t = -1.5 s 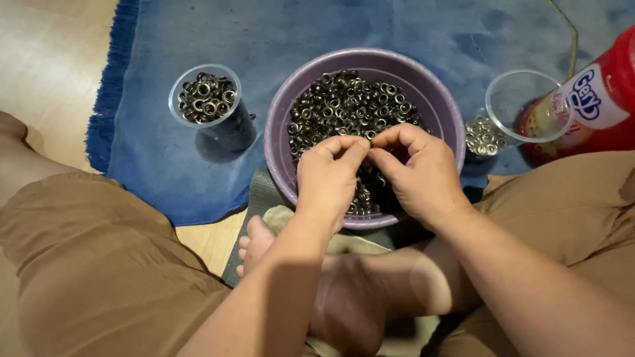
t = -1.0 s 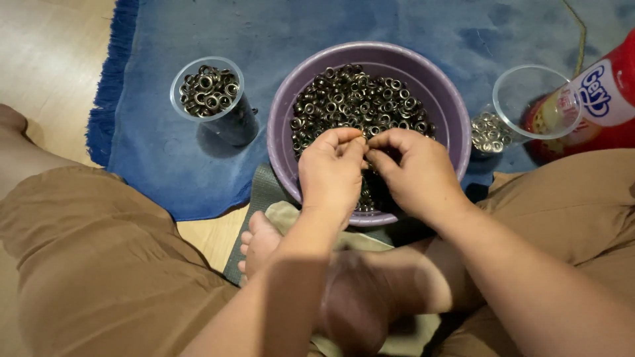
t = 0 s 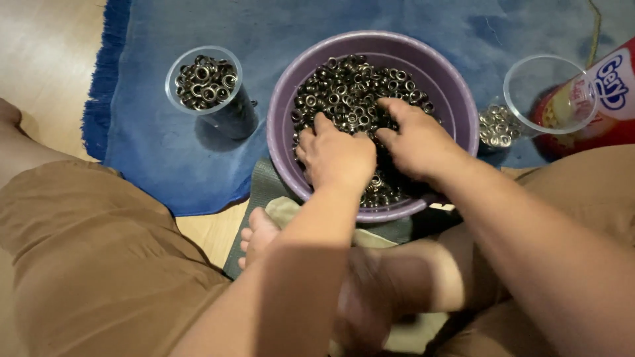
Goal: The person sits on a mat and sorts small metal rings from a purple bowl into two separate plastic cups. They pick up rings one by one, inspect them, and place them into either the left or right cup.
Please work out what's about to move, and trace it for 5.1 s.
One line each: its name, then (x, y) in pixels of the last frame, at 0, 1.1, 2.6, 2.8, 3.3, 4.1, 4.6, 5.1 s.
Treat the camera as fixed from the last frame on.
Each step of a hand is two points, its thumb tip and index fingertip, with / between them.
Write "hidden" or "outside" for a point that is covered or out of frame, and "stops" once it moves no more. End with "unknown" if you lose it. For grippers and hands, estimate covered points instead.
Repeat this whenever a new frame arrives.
left hand: (355, 138)/(317, 118) (369, 106)/(371, 88) (359, 118)/(367, 115) (359, 121)/(365, 118) (360, 121)/(365, 113) (364, 122)/(364, 116) (374, 126)/(370, 124) (360, 121)/(360, 113)
right hand: (382, 130)/(380, 103) (402, 96)/(406, 76) (371, 129)/(369, 120) (366, 132)/(361, 115) (372, 128)/(369, 117) (375, 123)/(371, 103) (386, 126)/(371, 116) (372, 127)/(370, 115)

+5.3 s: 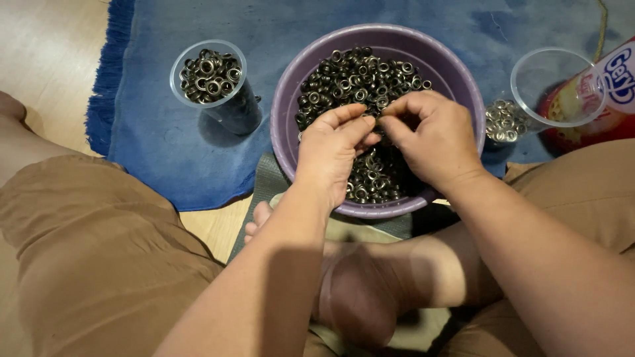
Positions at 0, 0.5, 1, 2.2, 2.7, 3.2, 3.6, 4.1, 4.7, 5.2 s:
small metal ring: (378, 115) (379, 112) (376, 112) (410, 109) (418, 94) (415, 107) hidden hidden hidden hidden
left hand: (372, 119)/(363, 108) (357, 116)/(353, 103) (373, 119)/(373, 114) (401, 105)/(406, 105) (418, 97)/(412, 98) (403, 117)/(406, 105) (350, 126)/(353, 119) (358, 131)/(341, 118) (377, 129)/(372, 120) (373, 130)/(374, 120)
right hand: (386, 118)/(386, 111) (383, 118)/(379, 110) (382, 110)/(376, 106) (414, 108)/(412, 116) (423, 94)/(427, 110) (423, 106)/(424, 116) (561, 64)/(558, 78) (570, 67)/(586, 86) (406, 121)/(405, 102) (386, 125)/(384, 115)

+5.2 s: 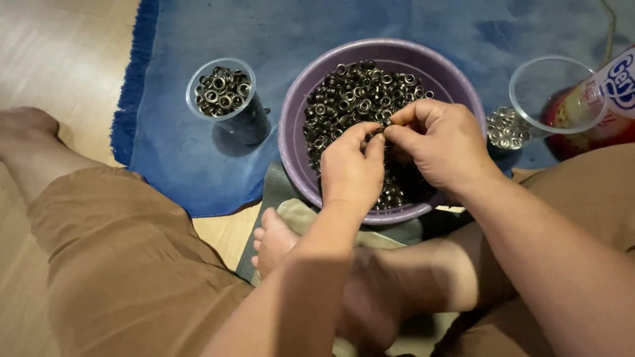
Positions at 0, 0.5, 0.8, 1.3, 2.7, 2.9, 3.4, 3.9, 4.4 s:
small metal ring: hidden hidden hidden hidden (375, 136) (385, 137) (383, 137) (389, 139) (397, 136)
left hand: (378, 137)/(380, 127) (377, 131)/(376, 129) (384, 137)/(383, 133) (383, 139)/(384, 134) (384, 138)/(386, 138) (386, 140)/(390, 137) (380, 139)/(389, 149) (383, 145)/(386, 139) (392, 147)/(393, 137)
right hand: (390, 131)/(388, 122) (396, 134)/(388, 130) (395, 134)/(385, 126) (390, 131)/(381, 125) (489, 69)/(478, 62) (397, 134)/(379, 124) (384, 148)/(378, 135) (389, 146)/(386, 135) (395, 142)/(395, 122)

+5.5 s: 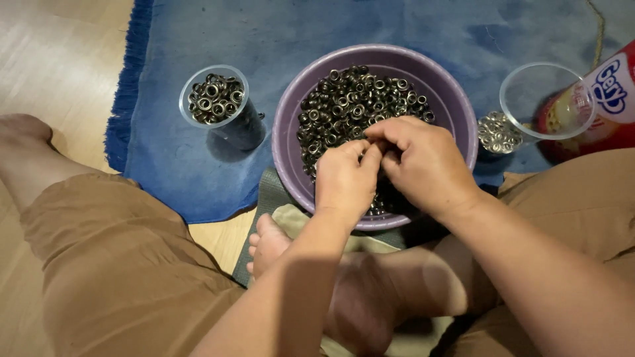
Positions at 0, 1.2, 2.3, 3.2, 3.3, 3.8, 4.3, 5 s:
small metal ring: hidden hidden hidden (372, 123) (372, 125) (383, 132) hidden hidden
left hand: (377, 148)/(379, 154) (159, 81)/(173, 77) (352, 125)/(351, 118) (364, 129)/(359, 121) (365, 130)/(359, 121) (381, 141)/(373, 125) (357, 137)/(365, 126) (382, 146)/(386, 138)
right hand: (388, 150)/(365, 135) (551, 67)/(554, 43) (381, 128)/(381, 104) (387, 123)/(378, 117) (386, 125)/(382, 117) (391, 128)/(389, 128) (572, 81)/(549, 80) (392, 146)/(386, 137)

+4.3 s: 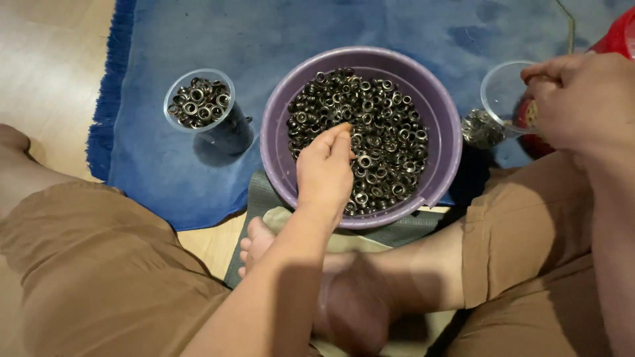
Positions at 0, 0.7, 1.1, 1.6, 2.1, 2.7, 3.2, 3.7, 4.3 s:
small metal ring: hidden (371, 138) (468, 76) hidden hidden hidden hidden hidden hidden
left hand: (343, 135)/(350, 124) (367, 144)/(371, 135) (346, 145)/(357, 124) (332, 119)/(320, 111) (271, 108)/(271, 101) (356, 149)/(356, 140) (363, 169)/(364, 173) (379, 173)/(352, 156) (361, 164)/(359, 153)
right hand: (546, 77)/(524, 77) (377, 143)/(371, 134) (484, 79)/(478, 79) (503, 60)/(501, 56) (384, 161)/(381, 146) (364, 143)/(361, 138) (501, 82)/(487, 67) (428, 98)/(420, 97) (366, 153)/(361, 152)

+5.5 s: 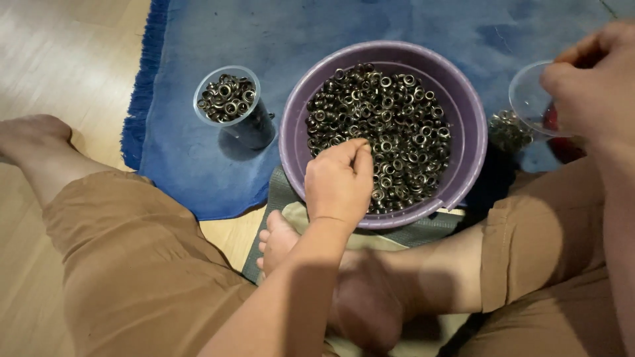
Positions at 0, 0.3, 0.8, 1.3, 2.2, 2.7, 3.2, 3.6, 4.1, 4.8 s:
small metal ring: hidden hidden hidden (382, 134) (382, 138) (380, 137) (382, 137) (527, 69) hidden hidden
left hand: (364, 149)/(371, 147) (255, 96)/(270, 94) (346, 145)/(347, 137) (380, 141)/(377, 132) (379, 141)/(378, 136) (380, 139)/(380, 133) (379, 134)/(383, 139) (389, 171)/(370, 145) (387, 153)/(384, 153) (382, 144)/(376, 138)
right hand: (552, 72)/(559, 67) (547, 57)/(547, 56) (393, 170)/(392, 155) (390, 144)/(385, 138) (386, 146)/(379, 137) (388, 144)/(377, 134) (388, 143)/(382, 135) (541, 66)/(541, 70) (485, 80)/(479, 77) (389, 156)/(384, 150)

